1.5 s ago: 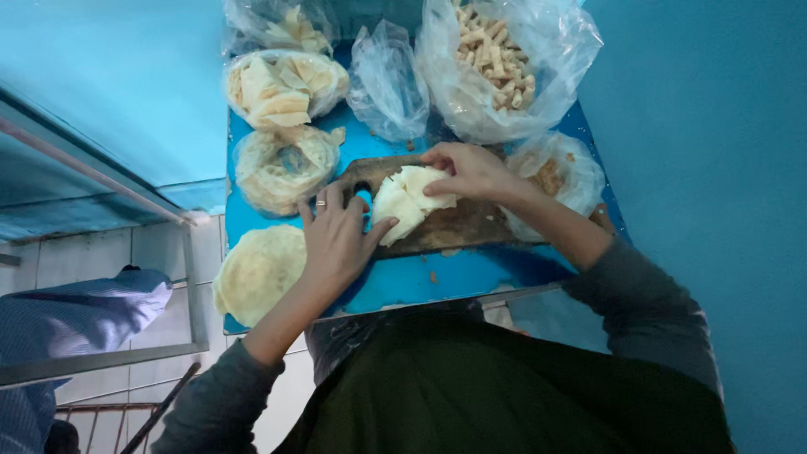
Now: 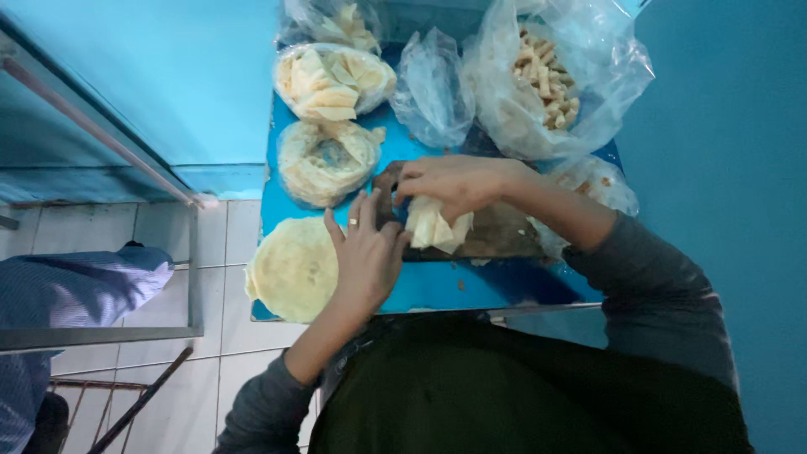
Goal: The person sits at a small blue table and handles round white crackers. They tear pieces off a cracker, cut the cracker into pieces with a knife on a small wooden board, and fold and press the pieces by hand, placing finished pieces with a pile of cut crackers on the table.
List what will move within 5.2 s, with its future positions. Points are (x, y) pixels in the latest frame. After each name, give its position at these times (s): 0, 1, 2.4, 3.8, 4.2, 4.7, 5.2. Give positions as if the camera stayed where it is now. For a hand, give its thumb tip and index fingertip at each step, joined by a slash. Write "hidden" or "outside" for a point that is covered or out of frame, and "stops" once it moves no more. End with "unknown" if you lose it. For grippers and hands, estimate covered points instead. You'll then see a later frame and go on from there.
bunch of torn white cracker pieces: (436, 224) (389, 137) (323, 72) (360, 64) stops
stack of round white crackers: (296, 269) (296, 269) (296, 269) (320, 274) (400, 260) (420, 250) (427, 245)
left hand: (406, 237)/(397, 232) (302, 15)/(290, 29) (281, 32)/outside (313, 266)/(287, 246) (412, 258)/(380, 224) (376, 253)/(415, 234) (404, 258)/(426, 240)
right hand: (448, 221)/(400, 204) (406, 136)/(367, 113) (320, 74)/(290, 48) (434, 294)/(427, 281) (421, 284)/(409, 257) (451, 305)/(439, 266) (453, 276)/(448, 272)

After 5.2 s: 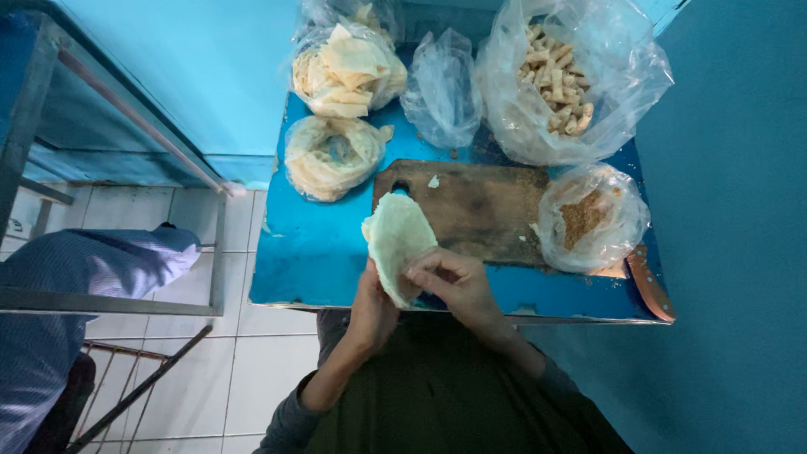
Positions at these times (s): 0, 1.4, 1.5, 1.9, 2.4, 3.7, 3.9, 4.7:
stack of round white crackers: (400, 245) (411, 244) (411, 243) (409, 245) (404, 243) (380, 287) (357, 274) (320, 263)
thin round white cracker: hidden hidden hidden hidden hidden (428, 298) (439, 273) (442, 212)
torn folded white cracker piece: hidden hidden hidden hidden hidden (350, 258) (288, 256) (270, 249)
left hand: (371, 256)/(399, 239) (423, 295)/(396, 236) (415, 289)/(397, 238) (384, 272)/(401, 239) (416, 297)/(407, 251) (368, 267)/(357, 242) (318, 265)/(301, 240) (292, 259)/(258, 227)
right hand: (412, 278)/(408, 273) (417, 290)/(416, 284) (420, 284)/(416, 283) (419, 278)/(414, 278) (410, 303)/(411, 292) (423, 269)/(406, 249) (453, 251)/(434, 240) (437, 256)/(430, 231)

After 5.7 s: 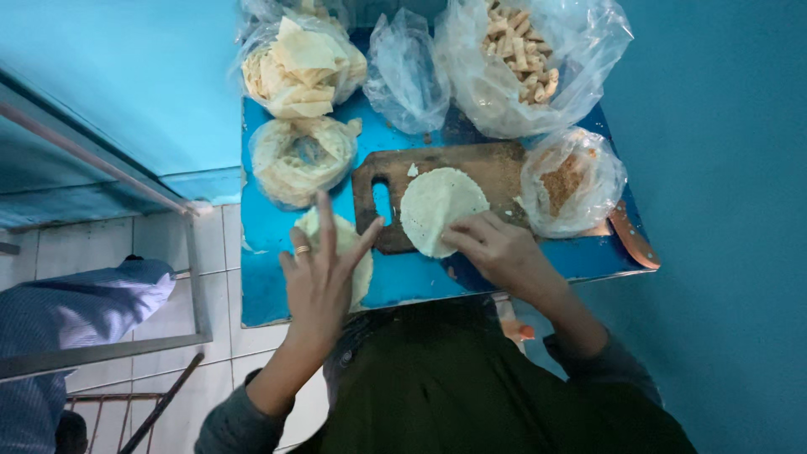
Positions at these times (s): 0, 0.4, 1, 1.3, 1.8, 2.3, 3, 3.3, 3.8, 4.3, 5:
stack of round white crackers: (333, 256) (331, 248) (327, 247) (323, 256) (332, 271) (361, 262) (395, 246) (411, 260) (368, 288) (383, 234) (382, 238)
thin round white cracker: (444, 211) (439, 197) (449, 168) (433, 191) stops
torn folded white cracker piece: hidden hidden hidden hidden (297, 247) (269, 230) (304, 226) stops
left hand: (329, 254)/(378, 215) (346, 245)/(373, 216) (343, 247)/(368, 221) (296, 246)/(297, 197) (306, 268)/(278, 235) (260, 234)/(234, 206) (307, 240)/(286, 212) (351, 271)/(362, 237) (357, 282)/(330, 263) (397, 256)/(381, 234) (382, 261)/(356, 241)
right hand: (465, 251)/(449, 236) (470, 214)/(467, 209) (461, 214)/(447, 197) (458, 239)/(443, 218) (389, 257)/(378, 214) (381, 242)/(375, 231) (429, 220)/(421, 210) (438, 215)/(429, 209) (398, 267)/(402, 235) (411, 250)/(411, 238) (408, 252)/(408, 234)

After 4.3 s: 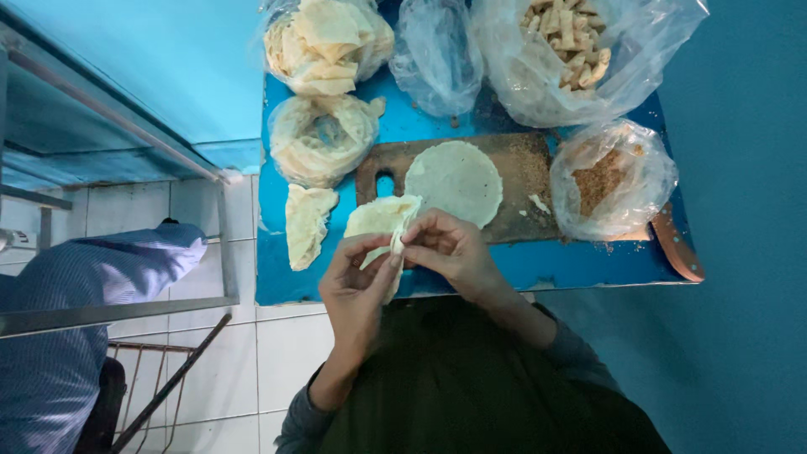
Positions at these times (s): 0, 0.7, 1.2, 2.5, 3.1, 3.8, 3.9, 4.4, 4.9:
stack of round white crackers: (382, 235) (382, 238) (390, 247) (401, 281) (378, 286) (266, 293) (280, 291) (296, 280) (375, 252)
thin round white cracker: hidden hidden hidden (422, 275) (429, 278) (508, 146) (448, 161) (443, 186) (454, 186)
left hand: (395, 259)/(379, 235) (379, 262)/(353, 239) (370, 261)/(345, 235) (406, 304)/(393, 276) (351, 288)/(350, 271) (227, 310)/(234, 290) (241, 307)/(249, 287) (260, 293)/(272, 274) (342, 269)/(367, 250)
right hand: (412, 252)/(412, 239) (406, 256)/(408, 236) (420, 249)/(422, 247) (407, 283)/(414, 270) (437, 254)/(434, 242) (497, 166)/(503, 152) (456, 205)/(445, 196) (456, 233)/(446, 221) (416, 301)/(420, 272)

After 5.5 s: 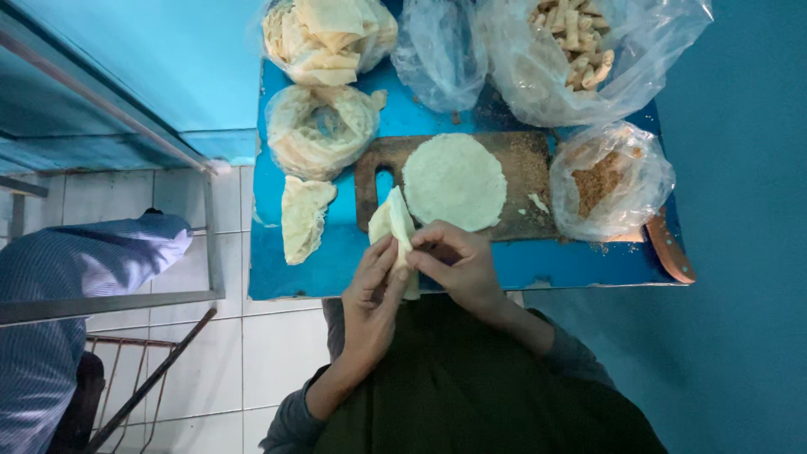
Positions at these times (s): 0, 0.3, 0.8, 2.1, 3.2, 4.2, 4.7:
stack of round white crackers: (395, 236) (398, 242) (396, 257) (354, 284) (295, 298) (320, 297) (321, 298)
thin round white cracker: hidden hidden (414, 269) (420, 268) (435, 185) (445, 184) (445, 184)
left hand: (405, 273)/(403, 242) (407, 273)/(403, 246) (373, 260)/(386, 252) (328, 297)/(322, 274) (270, 296)/(275, 279) (293, 296)/(296, 276) (297, 296)/(301, 276)
right hand: (414, 258)/(412, 246) (419, 264)/(409, 256) (432, 251)/(428, 247) (454, 254)/(439, 240) (459, 226)/(455, 206) (484, 183)/(488, 163) (490, 171)/(490, 157)

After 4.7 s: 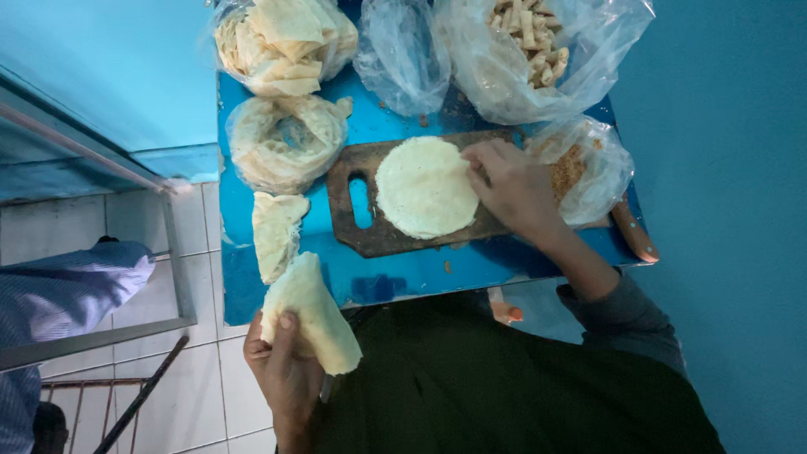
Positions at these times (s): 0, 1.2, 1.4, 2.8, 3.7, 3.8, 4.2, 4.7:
stack of round white crackers: (310, 314) (379, 243) (390, 250) (390, 259) (389, 260) (392, 262) (397, 265) (400, 268)
left hand: (286, 315)/(287, 293) (386, 273)/(385, 260) (391, 271)/(391, 266) (374, 276)/(361, 257) (374, 263)/(376, 250) (372, 262)/(365, 252) (397, 280)/(390, 275) (383, 280)/(386, 278)
right hand: (469, 171)/(468, 157) (407, 280)/(409, 256) (413, 252)/(409, 245) (406, 287)/(414, 271) (387, 302)/(391, 271) (393, 289)/(393, 270) (410, 271)/(411, 251) (428, 258)/(432, 240)

